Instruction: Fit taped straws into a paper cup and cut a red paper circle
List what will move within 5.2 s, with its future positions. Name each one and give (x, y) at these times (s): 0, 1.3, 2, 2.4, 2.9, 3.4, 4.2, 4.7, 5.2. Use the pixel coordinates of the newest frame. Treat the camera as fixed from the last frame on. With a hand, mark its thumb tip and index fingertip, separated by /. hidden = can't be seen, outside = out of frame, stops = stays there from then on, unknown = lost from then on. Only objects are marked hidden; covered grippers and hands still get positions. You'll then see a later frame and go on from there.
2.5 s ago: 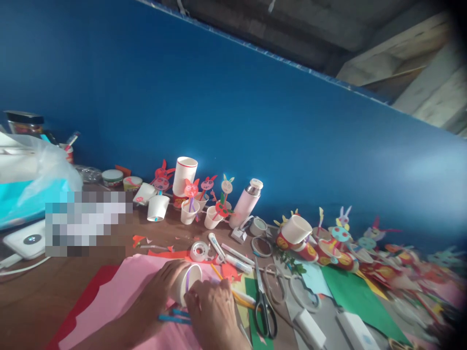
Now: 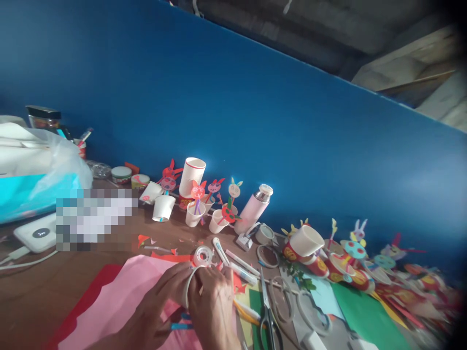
white paper cup: (190, 289) (181, 301) (189, 288) (190, 305) (186, 319) (182, 321) (178, 316) (168, 321) (168, 322)
taped blue and purple straws: (182, 322) (192, 336) (210, 288) (212, 290) (207, 292) (201, 298) (197, 304) (183, 302) (172, 294)
left hand: (184, 301)/(189, 270) (184, 277)/(186, 282) (176, 272)/(181, 270) (181, 278)/(184, 281) (182, 280)/(184, 287) (181, 277)/(180, 288) (180, 277)/(185, 276) (183, 308)/(193, 291) (176, 286)/(175, 288)
right hand: (201, 276)/(196, 294) (197, 282)/(194, 292) (221, 275)/(215, 289) (223, 276)/(218, 287) (212, 290)/(209, 295) (205, 300)/(206, 304) (199, 304)/(198, 305) (183, 309)/(182, 315) (189, 319)/(185, 302)

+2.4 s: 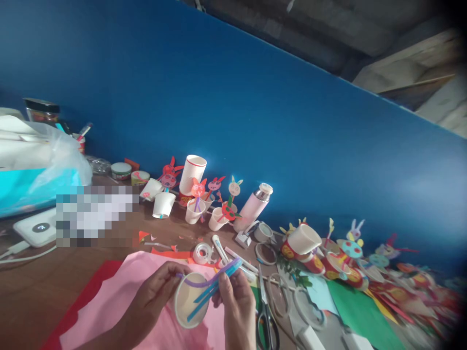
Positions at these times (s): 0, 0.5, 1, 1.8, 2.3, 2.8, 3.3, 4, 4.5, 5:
white paper cup: (190, 299) (187, 313) (182, 315) (178, 310) (169, 315) (169, 316) (171, 315) (167, 320) (173, 315) (177, 310)
taped blue and purple straws: (212, 285) (207, 287) (201, 293) (198, 298) (184, 297) (173, 288) (176, 282) (172, 282) (170, 284) (167, 287)
left hand: (182, 273)/(185, 276) (182, 275)/(185, 282) (182, 272)/(180, 283) (181, 272)/(185, 272) (184, 302)/(194, 286) (177, 281)/(176, 283) (178, 275)/(179, 272) (179, 291)/(176, 291) (177, 292)/(175, 293) (174, 289)/(174, 294)
right hand: (224, 272)/(218, 282) (212, 285)/(209, 290) (205, 295)/(206, 299) (200, 298)/(199, 300) (184, 303)/(183, 309) (189, 313)/(186, 297) (190, 310)/(182, 307) (187, 302)/(183, 306) (180, 337)/(188, 291) (174, 330)/(192, 281)

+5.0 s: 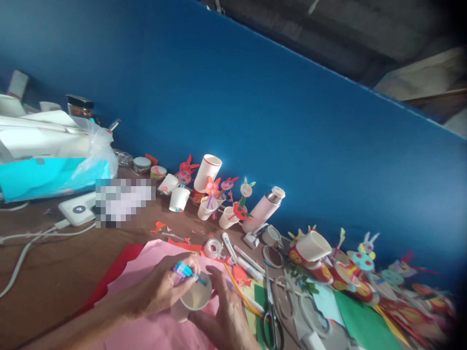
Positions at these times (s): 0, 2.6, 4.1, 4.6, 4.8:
white paper cup: (193, 295) (196, 276) (188, 288) stops
taped blue and purple straws: (187, 272) (200, 258) hidden (200, 276) (200, 276)
left hand: (192, 275)/(193, 279) (200, 264)/(209, 259) unknown
right hand: (190, 312)/(207, 270) (211, 274)/(206, 277) (208, 297)/(208, 298) (201, 296)/(203, 294) (195, 295)/(199, 294)

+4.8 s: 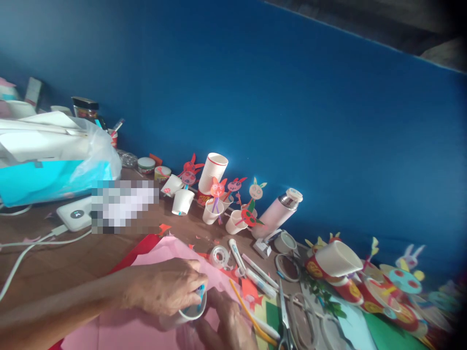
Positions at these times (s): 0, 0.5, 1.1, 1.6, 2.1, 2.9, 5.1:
white paper cup: (190, 304) (187, 307) (198, 294) (206, 287) (213, 286) (215, 290) (201, 285)
taped blue and purple straws: (201, 295) (201, 297) (212, 285) (221, 278) (223, 278) (222, 278) (214, 276)
left hand: (189, 306)/(182, 309) (195, 298)/(199, 304) (181, 267)/(197, 266) (205, 263)/(199, 267) (198, 278)/(204, 273) (192, 274)/(196, 276) (201, 271)/(203, 271)
right hand: (195, 318)/(201, 316) (200, 303)/(203, 291) (217, 286)/(213, 281) (226, 279)/(224, 273) (227, 279)/(224, 277) (228, 281)/(225, 279) (222, 280)/(221, 270)

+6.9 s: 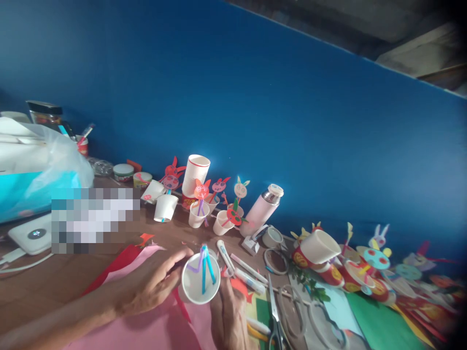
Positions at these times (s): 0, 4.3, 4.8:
white paper cup: (200, 279) (187, 295) (186, 296)
taped blue and purple straws: (205, 266) (187, 280) (186, 285)
left hand: (176, 264)/(195, 264) (186, 280)/(196, 286) (181, 289)/(181, 303)
right hand: (219, 291)/(208, 298) (197, 303)/(198, 296) (192, 315)/(186, 305)

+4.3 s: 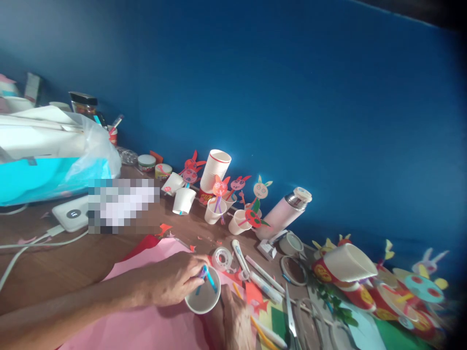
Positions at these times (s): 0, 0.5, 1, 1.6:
left hand: (204, 277)/(213, 285) (198, 286)/(199, 301) (202, 282)/(214, 286) (210, 281)/(213, 280)
right hand: (211, 301)/(212, 294) (207, 313)/(202, 301) (208, 311)/(210, 296) (207, 308)/(201, 306)

